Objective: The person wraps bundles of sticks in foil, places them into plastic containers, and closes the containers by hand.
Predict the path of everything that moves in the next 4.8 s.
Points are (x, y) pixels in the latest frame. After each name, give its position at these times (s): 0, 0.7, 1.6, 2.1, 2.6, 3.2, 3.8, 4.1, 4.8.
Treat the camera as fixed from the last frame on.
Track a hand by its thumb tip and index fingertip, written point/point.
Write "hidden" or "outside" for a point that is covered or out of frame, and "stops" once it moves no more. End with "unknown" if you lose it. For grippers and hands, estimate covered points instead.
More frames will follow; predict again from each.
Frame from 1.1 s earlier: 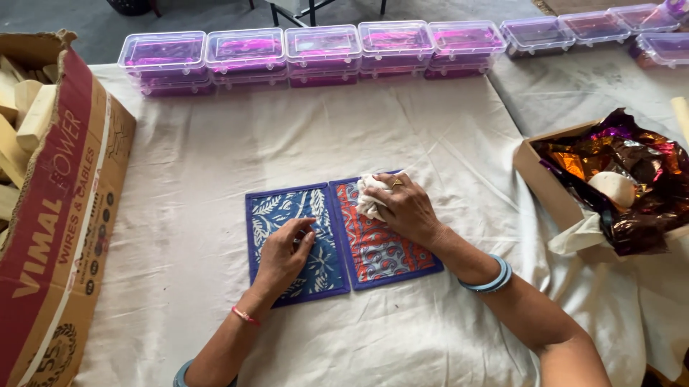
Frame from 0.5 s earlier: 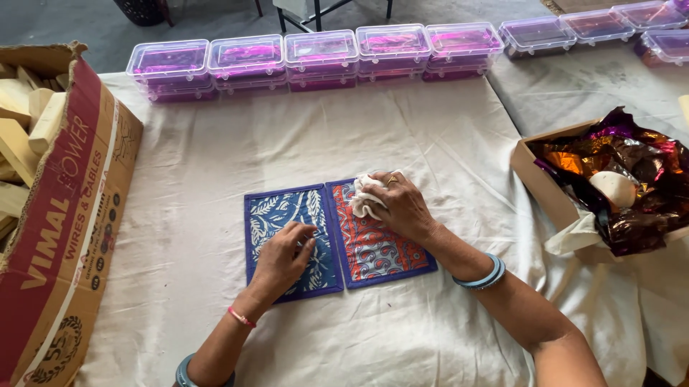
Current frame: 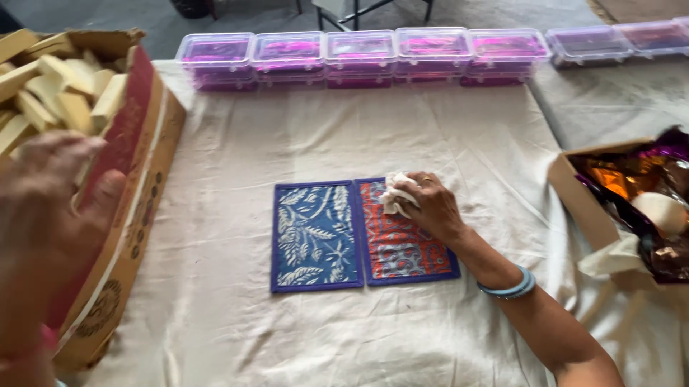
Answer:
white wiping cloth: (397, 193) (406, 192) (411, 194) (412, 196) (409, 195) (423, 182) (386, 223) (420, 182) (396, 208)
left hand: (126, 177)/(105, 150) outside outside unknown
right hand: (400, 204)/(398, 186) (402, 203)/(404, 185) (408, 202)/(410, 185) (409, 204)/(410, 188) (401, 212)/(401, 189) (414, 195)/(419, 177) (388, 243)/(377, 233) (411, 199)/(407, 186) (390, 222)/(394, 199)

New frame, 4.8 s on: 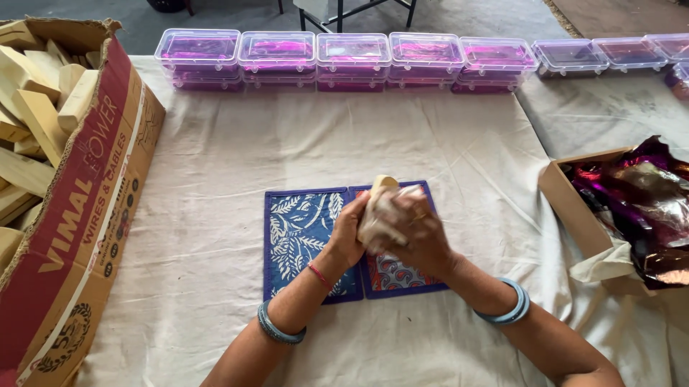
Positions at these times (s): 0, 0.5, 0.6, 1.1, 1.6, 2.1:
white wiping cloth: (385, 219) (389, 222) (379, 224) (401, 213) (374, 247) (374, 249)
pale wooden stick: (378, 200) (381, 199) (379, 194) (377, 215) (374, 210) (374, 209)
left hand: (364, 194)/(385, 197) (371, 195)/(390, 191) (367, 193)/(389, 192) (372, 196)/(379, 180) stops
right hand: (379, 235)/(383, 211) (390, 220)/(393, 191) (381, 235)/(385, 198) (395, 224)/(396, 205) (370, 260)/(363, 236) (377, 256)/(369, 232)

